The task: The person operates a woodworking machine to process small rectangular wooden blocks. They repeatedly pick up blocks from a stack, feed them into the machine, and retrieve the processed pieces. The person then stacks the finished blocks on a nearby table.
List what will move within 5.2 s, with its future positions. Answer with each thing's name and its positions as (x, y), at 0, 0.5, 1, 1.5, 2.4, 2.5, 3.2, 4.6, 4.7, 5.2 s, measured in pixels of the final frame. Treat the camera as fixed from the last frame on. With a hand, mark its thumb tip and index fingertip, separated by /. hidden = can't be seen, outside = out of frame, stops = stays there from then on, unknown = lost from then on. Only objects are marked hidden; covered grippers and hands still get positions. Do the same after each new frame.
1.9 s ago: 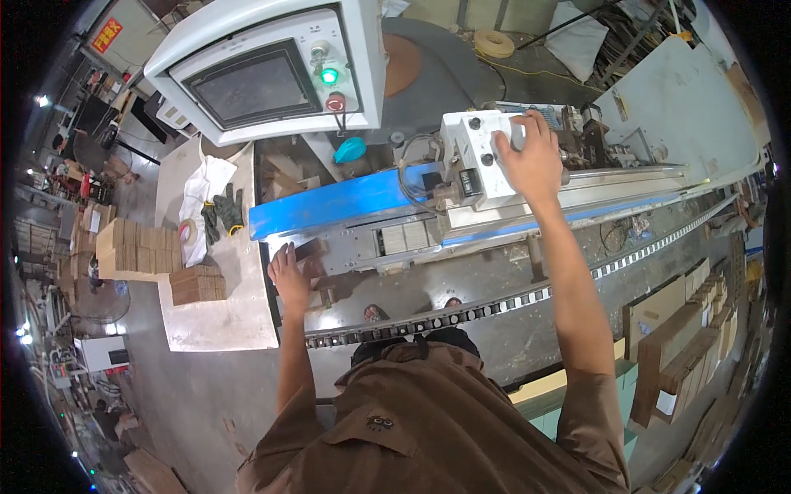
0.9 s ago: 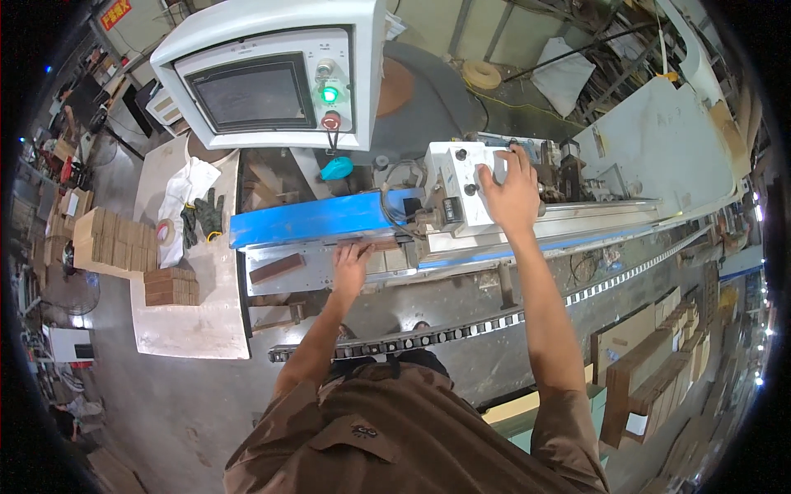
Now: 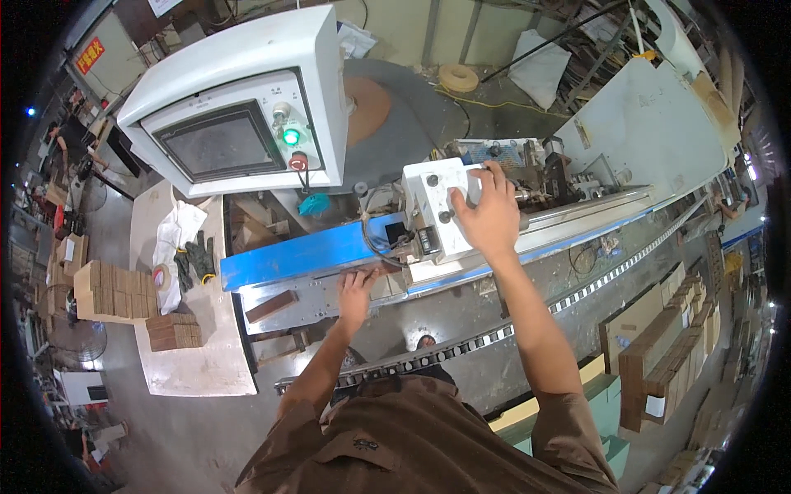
small brown wooden block: (269, 305) (269, 305) (273, 304) (322, 294) (366, 272) (378, 270) hidden hidden hidden hidden
small brown wooden block: hidden hidden hidden (270, 307) (270, 307) (270, 307) (268, 307) (369, 274) (372, 274) hidden
left hand: (365, 288)/(377, 270) (375, 276)/(374, 267) (281, 310)/(270, 293) (324, 304)/(320, 286) (359, 286)/(374, 272) (362, 286)/(377, 271) (314, 297)/(314, 292) (364, 282)/(370, 273) stops
right hand: (457, 192)/(477, 174) (459, 189)/(477, 170) (463, 185)/(481, 169) (465, 183)/(484, 169) (472, 186)/(488, 172) (472, 186)/(489, 172) (476, 186)/(490, 175) (473, 184)/(487, 171) (473, 184)/(488, 172) (451, 190)/(474, 174)

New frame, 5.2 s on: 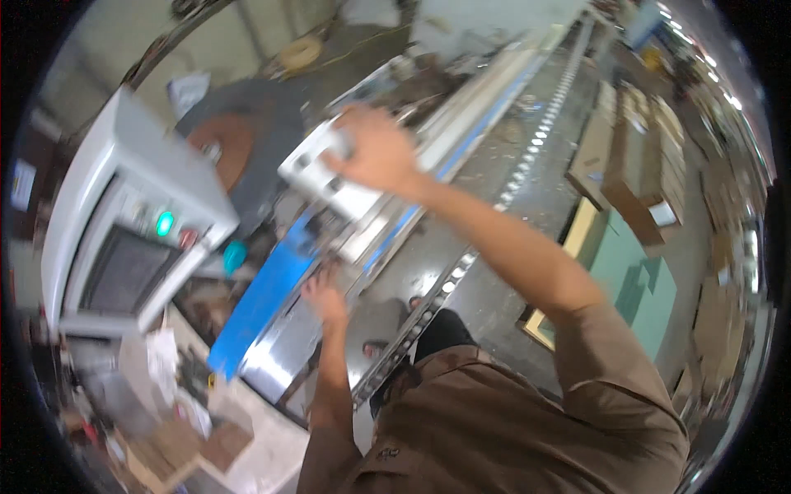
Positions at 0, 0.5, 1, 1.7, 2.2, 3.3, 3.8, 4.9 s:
stack of brown wooden blocks: (231, 450) (231, 450) (231, 450) (231, 450) (231, 450) (231, 450) (237, 435) (265, 429)
stack of brown wooden blocks: (220, 438) (220, 438) (220, 438) (220, 438) (220, 438) (220, 438) (223, 423) (243, 426)
left hand: (331, 283)/(330, 269) (317, 292)/(307, 291) (336, 357)/(328, 358) (339, 364)/(337, 364) (338, 387)/(332, 388) (216, 456)/(217, 434) (224, 442)/(231, 423) (263, 449)/(270, 433)
right hand: (331, 156)/(344, 127) (311, 168)/(323, 135) (294, 193)/(302, 146) (327, 182)/(330, 138) (332, 164)/(335, 127) (254, 406)/(257, 397) (228, 404)/(239, 402) (274, 415)/(278, 399)

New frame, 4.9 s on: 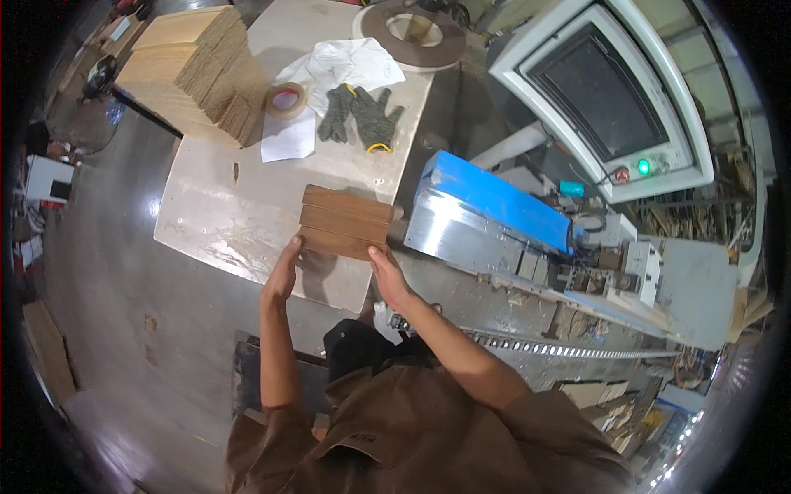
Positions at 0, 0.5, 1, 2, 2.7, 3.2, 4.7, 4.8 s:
stack of brown wooden blocks: (342, 237) (360, 286) (448, 242) (495, 251) stops
small brown wooden block: hidden hidden hidden (497, 238) (517, 246) (523, 247) hidden hidden
left hand: (293, 238)/(305, 235) (311, 292)/(319, 280) (409, 241)/(407, 233) (485, 253)/(492, 232) (503, 250)/(518, 241) (516, 255)/(526, 249) (513, 251)/(522, 226) (518, 263)/(532, 238)
right hand: (374, 246)/(372, 236) (391, 282)/(396, 265) (480, 232)/(467, 220) (668, 273)/(678, 262) (641, 251)/(651, 244) (641, 252)/(650, 245) (651, 256)/(658, 246) (650, 255)/(658, 246)

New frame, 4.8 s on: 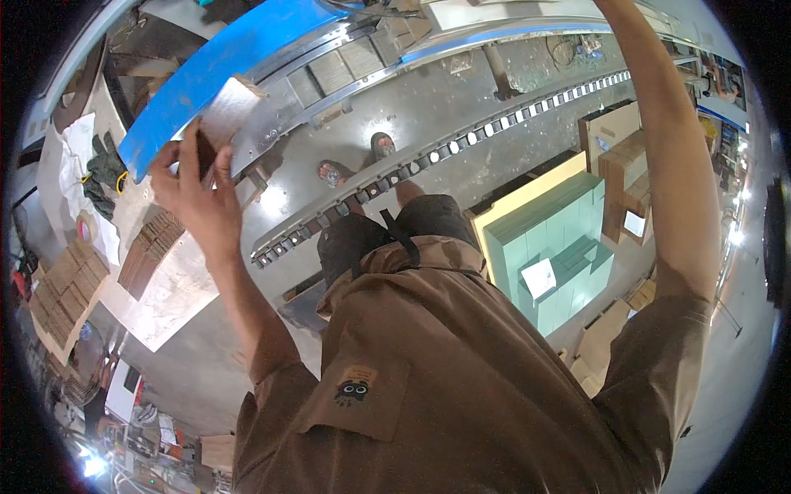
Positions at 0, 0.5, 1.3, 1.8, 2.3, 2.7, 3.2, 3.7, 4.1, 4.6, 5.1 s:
small brown wooden block: (222, 121) (292, 97) (324, 56) hidden hidden hidden hidden hidden hidden hidden hidden
small brown wooden block: hidden hidden hidden hidden hidden (200, 149) (303, 71) (311, 61) (330, 53) hidden hidden
left hand: (230, 147)/(195, 121) (293, 117)/(275, 93) (306, 84)/(319, 52) (342, 49)/(329, 42) (255, 172)/(246, 163) (208, 167)/(184, 154) (304, 86)/(298, 63) (295, 89)/(310, 59) (318, 76)/(335, 49) (337, 58)/(330, 43) (200, 173)/(172, 169)

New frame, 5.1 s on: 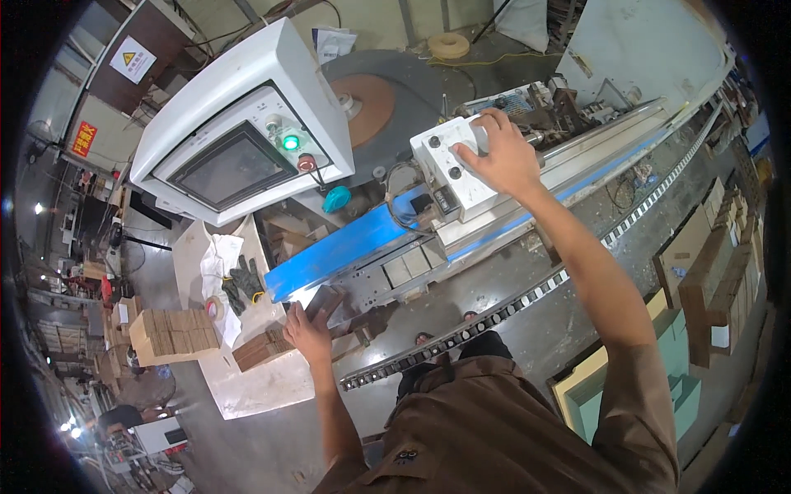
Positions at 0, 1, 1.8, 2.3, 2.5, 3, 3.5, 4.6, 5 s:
small brown wooden block: (316, 305) (400, 250) (405, 250) hidden hidden hidden hidden hidden hidden
small brown wooden block: hidden hidden hidden hidden hidden hidden (319, 302) (409, 249) (406, 245)
left hand: (319, 312)/(301, 303) (400, 261)/(395, 246) (397, 269)/(404, 252) (418, 256)/(421, 248) (427, 247)/(425, 241) (329, 306)/(312, 298) (320, 315)/(310, 301) (396, 269)/(403, 251) (413, 254)/(415, 243)

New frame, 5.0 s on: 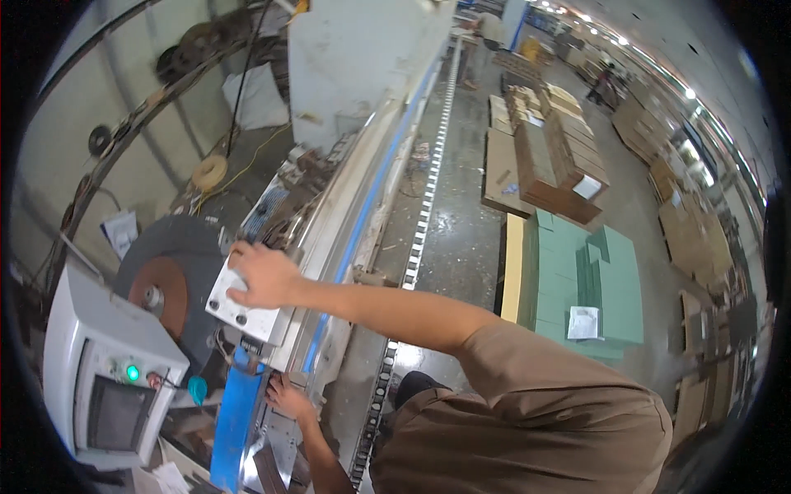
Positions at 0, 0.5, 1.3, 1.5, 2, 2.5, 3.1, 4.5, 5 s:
small brown wooden block: hidden hidden hidden (273, 422) (274, 394) (280, 385) hidden hidden hidden
left hand: (288, 383)/(282, 373) (268, 424)/(258, 425) (269, 457)/(259, 457) (278, 431)/(262, 425) (279, 411)/(270, 393) (288, 404)/(279, 386) (277, 381)/(271, 379) (284, 401)/(272, 393) (289, 405)/(278, 385)

